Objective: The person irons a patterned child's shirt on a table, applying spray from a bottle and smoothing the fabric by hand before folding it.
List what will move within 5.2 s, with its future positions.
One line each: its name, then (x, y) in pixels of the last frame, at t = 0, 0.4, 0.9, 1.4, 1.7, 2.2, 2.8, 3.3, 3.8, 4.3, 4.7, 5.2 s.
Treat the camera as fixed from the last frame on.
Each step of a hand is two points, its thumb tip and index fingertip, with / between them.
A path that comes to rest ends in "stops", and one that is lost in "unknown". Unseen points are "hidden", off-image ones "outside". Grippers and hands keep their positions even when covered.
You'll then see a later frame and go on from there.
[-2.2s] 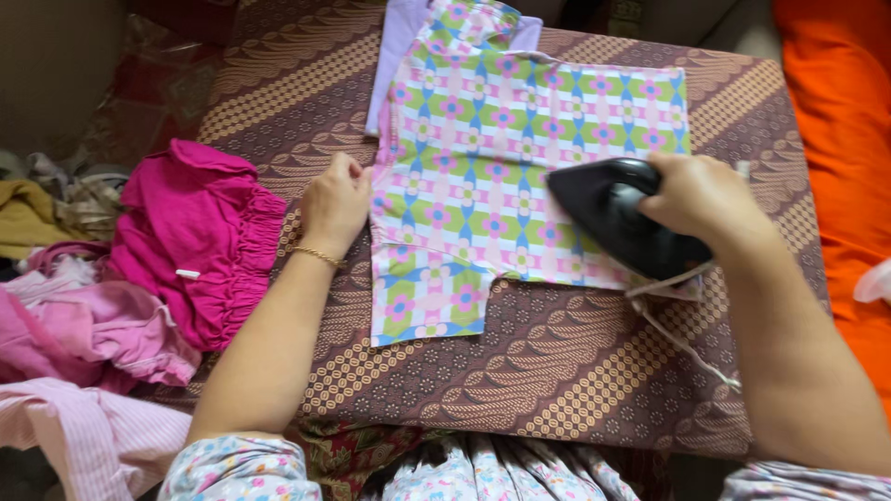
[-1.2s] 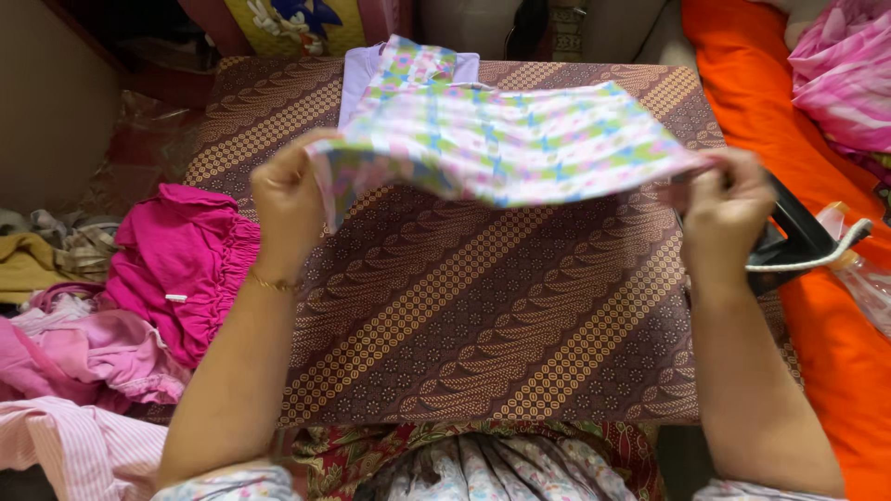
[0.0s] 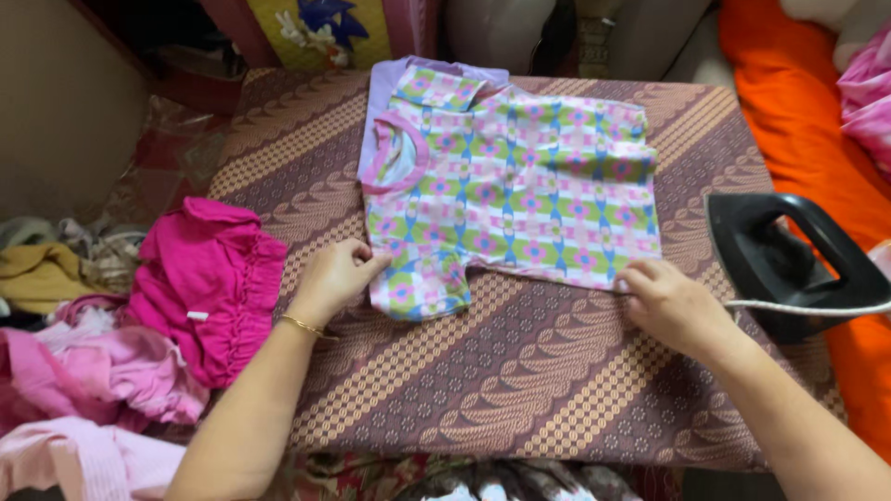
pink and green patterned child's shirt: (508, 188) (496, 199) (502, 205) (489, 198) stops
black corded iron: (791, 262) (791, 262) (768, 252) (620, 283) (458, 267) (418, 268) (623, 276) (501, 259) (633, 296) (621, 296) (557, 297) (577, 285)
left hand: (386, 263)/(371, 270) (371, 278)/(358, 278) (363, 245)/(349, 253) (380, 233)/(360, 236) (343, 228)/(331, 239) (314, 222)/(310, 237) (365, 275)/(339, 292) (371, 275)/(346, 286) (369, 262)/(341, 268) (372, 265)/(344, 269) (400, 237)/(384, 240) (307, 207)/(298, 220)
right hand: (628, 303)/(618, 279) (649, 302)/(651, 294) (772, 217)/(818, 196) (614, 269)/(616, 236) (452, 256)/(453, 229) (424, 252)/(419, 230) (634, 268)/(631, 238) (498, 248)/(503, 225) (637, 287)/(631, 257) (626, 291)/(618, 268) (558, 298)/(559, 278) (581, 273)/(581, 241)

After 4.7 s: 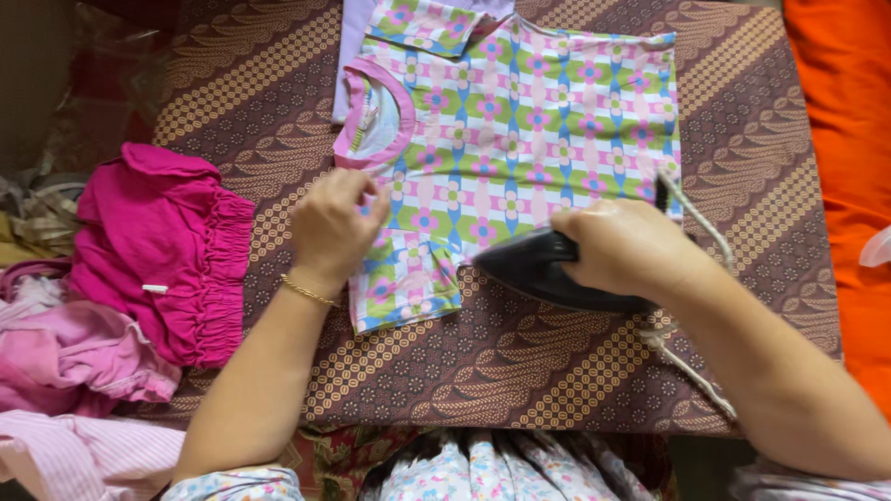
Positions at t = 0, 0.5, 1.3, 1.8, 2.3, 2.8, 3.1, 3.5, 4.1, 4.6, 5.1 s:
black corded iron: (571, 267) (594, 247) (591, 201) (587, 207) (584, 223) (517, 223) (405, 215) (551, 258) (523, 322) (429, 242) (417, 230)
left hand: (386, 194)/(368, 197) (271, 158)/(262, 174) (306, 167)/(295, 172) (346, 175)/(322, 178) (332, 173)/(316, 179) (305, 171)/(290, 183) (282, 167)/(273, 179) (352, 248)/(323, 274) (365, 318)/(349, 332) (361, 335)/(340, 325) (428, 323)/(432, 311)
right hand: (567, 265)/(568, 241) (591, 234)/(593, 197) (589, 187)/(589, 133) (586, 196)/(580, 145) (584, 211)/(584, 180) (513, 217)/(513, 184) (388, 202)/(387, 170) (528, 240)/(550, 219) (482, 291)/(520, 267) (380, 200)/(420, 177) (369, 201)/(393, 162)

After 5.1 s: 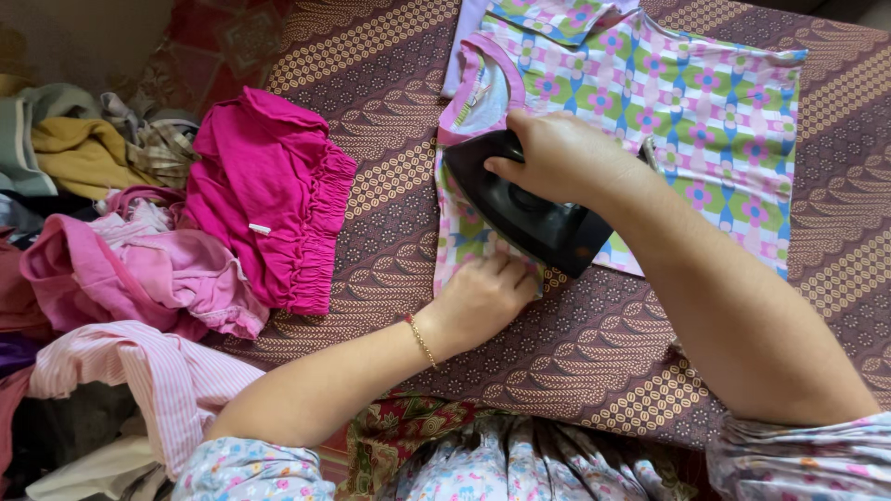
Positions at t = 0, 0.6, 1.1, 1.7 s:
black corded iron: (526, 202) (541, 255) (534, 269) (561, 288)
left hand: (521, 293)/(526, 282) (489, 271)/(471, 273) (453, 152)/(433, 156) (437, 206)/(433, 194)
right hand: (488, 166)/(516, 132) (505, 219)/(537, 194) (492, 246)/(526, 221) (525, 262)/(561, 239)

